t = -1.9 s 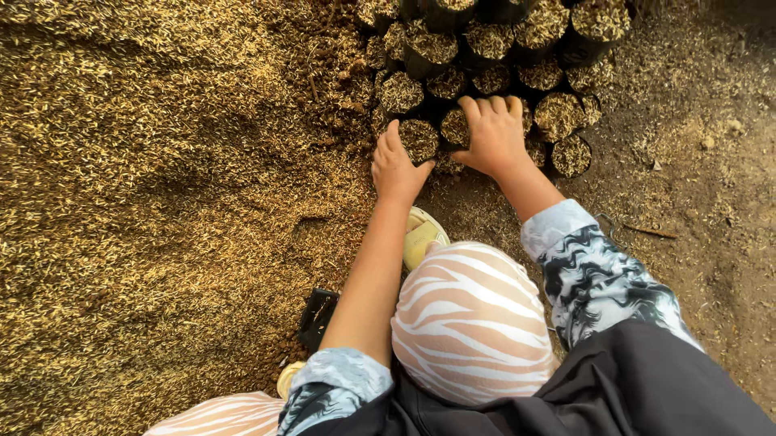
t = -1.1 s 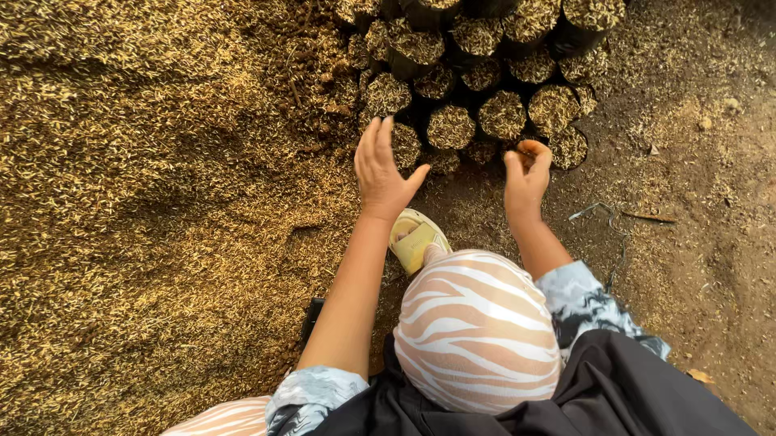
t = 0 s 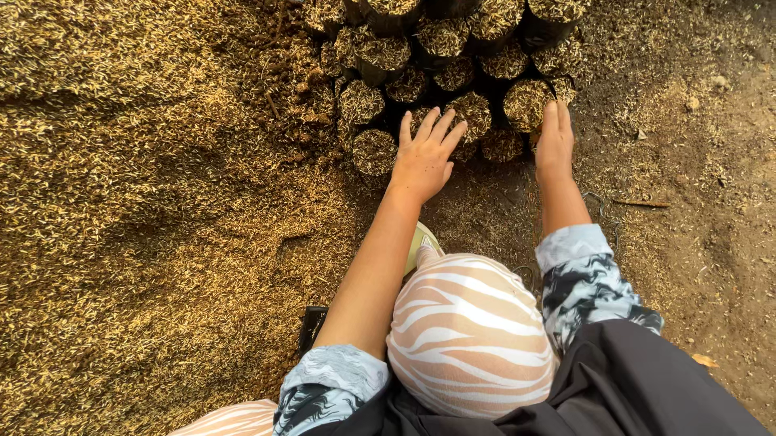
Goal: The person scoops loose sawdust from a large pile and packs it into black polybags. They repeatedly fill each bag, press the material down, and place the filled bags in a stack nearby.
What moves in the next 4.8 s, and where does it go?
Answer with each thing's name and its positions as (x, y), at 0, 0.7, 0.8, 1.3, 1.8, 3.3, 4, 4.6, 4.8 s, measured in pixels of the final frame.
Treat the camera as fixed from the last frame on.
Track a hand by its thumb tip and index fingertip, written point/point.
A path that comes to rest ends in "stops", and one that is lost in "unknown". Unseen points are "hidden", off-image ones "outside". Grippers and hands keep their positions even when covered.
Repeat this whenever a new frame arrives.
black plastic polybag: hidden hidden hidden hidden (245, 286) (191, 281) (170, 298) (167, 282) (163, 287)
left hand: (448, 164)/(463, 122) (431, 167)/(435, 130) (396, 180)/(392, 149) (216, 306)/(209, 292) (226, 298)/(232, 288) (177, 292)/(187, 290) (171, 303)/(175, 299) (170, 291)/(177, 293) (166, 301)/(171, 306)
right hand: (552, 106)/(561, 100) (560, 105)/(563, 100) (532, 110)/(533, 104) (179, 272)/(168, 248) (107, 305)/(119, 290) (192, 268)/(197, 269) (170, 292)/(190, 279) (166, 276)/(175, 273) (163, 290)/(166, 282)

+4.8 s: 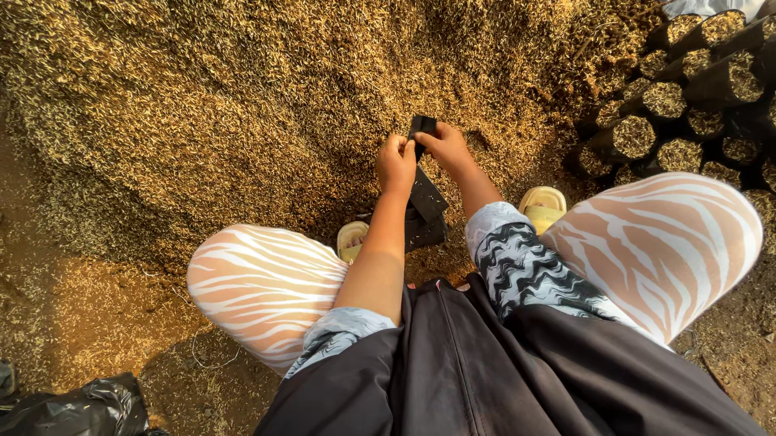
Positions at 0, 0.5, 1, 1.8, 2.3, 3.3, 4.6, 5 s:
black plastic polybag: (421, 133) (419, 137) (420, 131) (414, 136) (424, 145) (456, 131) (437, 116) (449, 120)
left hand: (411, 141)/(406, 147) (409, 124)/(409, 134) (403, 122)/(400, 131) (395, 146)/(385, 134) (393, 148)/(396, 134) (440, 112)/(437, 126) (415, 132)/(414, 134) (427, 128)/(422, 127)
right hand: (419, 135)/(421, 133) (419, 135)/(425, 129) (432, 114)/(439, 106) (433, 126)/(436, 119) (450, 139)/(449, 122) (454, 133)/(452, 134) (452, 120)/(457, 107) (452, 104)/(450, 113)

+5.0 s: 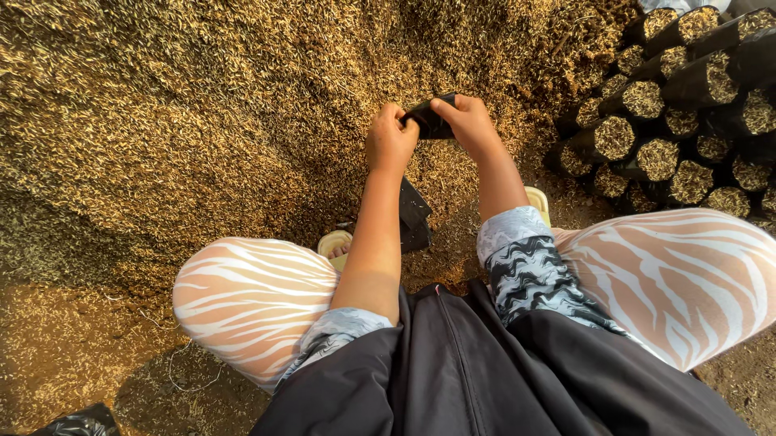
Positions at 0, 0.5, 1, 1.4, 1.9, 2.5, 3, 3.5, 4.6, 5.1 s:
black plastic polybag: (430, 119) (443, 121) (436, 123) (430, 130) (440, 127) (440, 116) (419, 101) (420, 106) (445, 145) (451, 146)
left hand: (407, 127)/(402, 127) (417, 132)/(421, 126) (412, 96)/(407, 120) (404, 114)/(404, 118) (412, 126)/(413, 125) (444, 132)/(439, 122) (406, 97)/(404, 102) (410, 103)/(407, 108) (434, 143)/(430, 145) (438, 136)/(436, 137)
right hand: (432, 103)/(431, 111) (459, 89)/(448, 101) (417, 150)/(418, 144) (413, 156)/(424, 141) (465, 104)/(446, 109) (452, 100)/(439, 114) (446, 177)/(439, 188) (451, 102)/(440, 103) (449, 95)/(466, 76) (450, 136)/(456, 119)

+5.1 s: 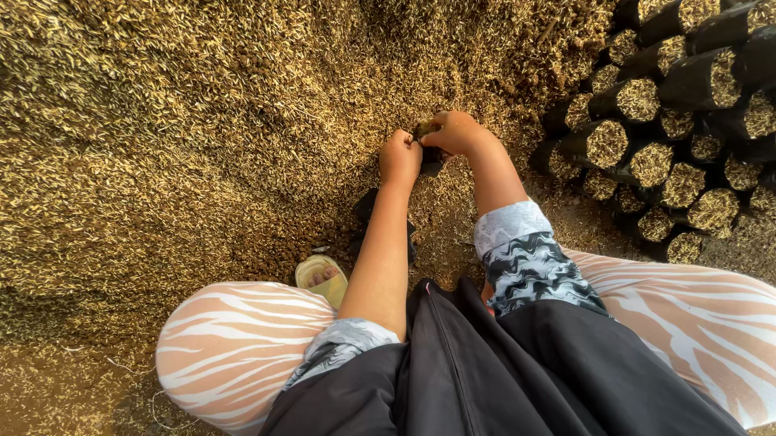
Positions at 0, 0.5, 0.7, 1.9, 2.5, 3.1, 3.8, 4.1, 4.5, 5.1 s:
black plastic polybag: (428, 153) (431, 148) (431, 149) (436, 152) (441, 148) (449, 151) (458, 146) (461, 150) (455, 149) (455, 158)
left hand: (413, 143)/(411, 144) (409, 144)/(408, 147) (419, 146)/(413, 151) (422, 151)/(413, 156) (428, 155)/(418, 159) (434, 152)/(426, 156) (445, 145)/(443, 147) (443, 147)/(440, 148) (437, 150)/(435, 152) (446, 145)/(439, 128)
right hand: (425, 143)/(431, 123) (443, 137)/(450, 127) (411, 103)/(423, 62) (445, 145)/(462, 122) (440, 96)/(459, 69) (444, 111)/(446, 95) (466, 172)/(446, 144) (460, 177)/(452, 159) (468, 173)/(448, 157) (477, 144)/(481, 139)

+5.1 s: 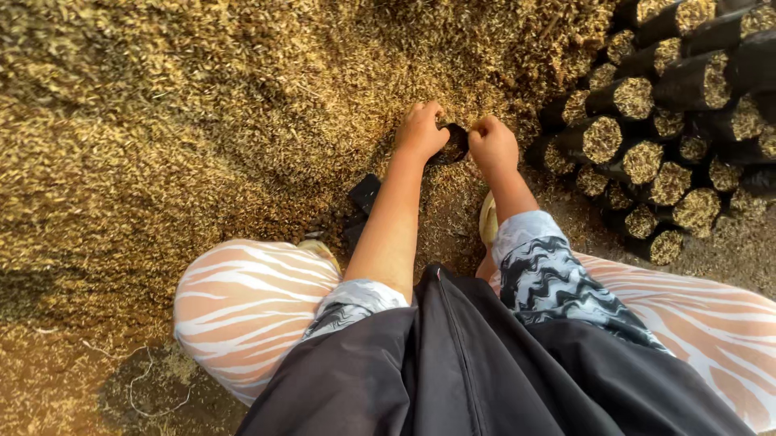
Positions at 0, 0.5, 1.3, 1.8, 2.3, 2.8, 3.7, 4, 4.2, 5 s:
black plastic polybag: (450, 144) (441, 138) (446, 138) (445, 138) (443, 144) (429, 138) (432, 146) (437, 145) (419, 149) (440, 147)
left hand: (442, 130)/(436, 112) (426, 150)/(416, 155) (431, 134)/(430, 136) (430, 121)/(421, 124) (430, 125)/(423, 126) (422, 148)/(411, 147) (427, 154)/(417, 164) (426, 154)/(419, 177) (423, 158)/(410, 178) (432, 152)/(415, 170)
right hand: (473, 132)/(477, 127) (463, 137)/(464, 124) (444, 165)/(438, 148) (454, 162)/(446, 157) (436, 100)/(440, 81) (421, 103)/(427, 83) (446, 141)/(427, 135) (432, 112)/(421, 107) (391, 126)/(388, 70) (446, 138)/(447, 115)

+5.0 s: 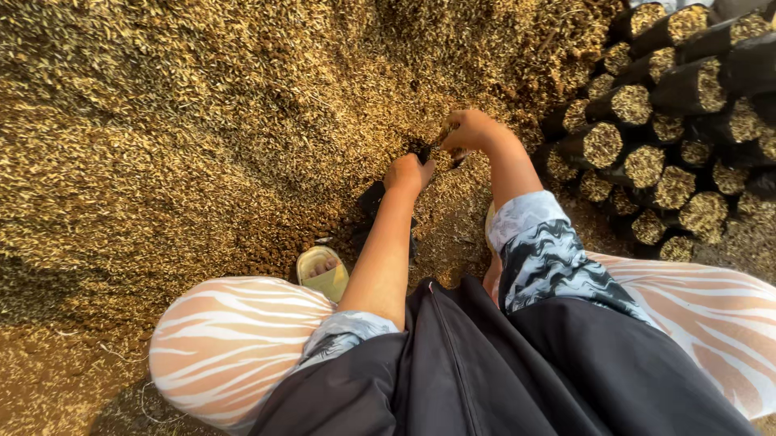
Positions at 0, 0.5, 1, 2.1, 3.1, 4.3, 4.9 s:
black plastic polybag: (441, 157) (444, 156) (442, 159) (408, 101) (432, 157) (437, 159) (445, 154)
left hand: (433, 163)/(418, 181) (426, 157)/(420, 164) (422, 163)/(416, 172) (392, 114)/(390, 128) (418, 162)/(409, 173) (424, 150)/(417, 161) (422, 152)/(420, 156)
right hand: (446, 149)/(447, 127) (459, 173)/(445, 142) (443, 186)/(433, 156) (428, 82)/(418, 91) (403, 34)/outside (450, 160)/(434, 143) (442, 189)/(433, 153)

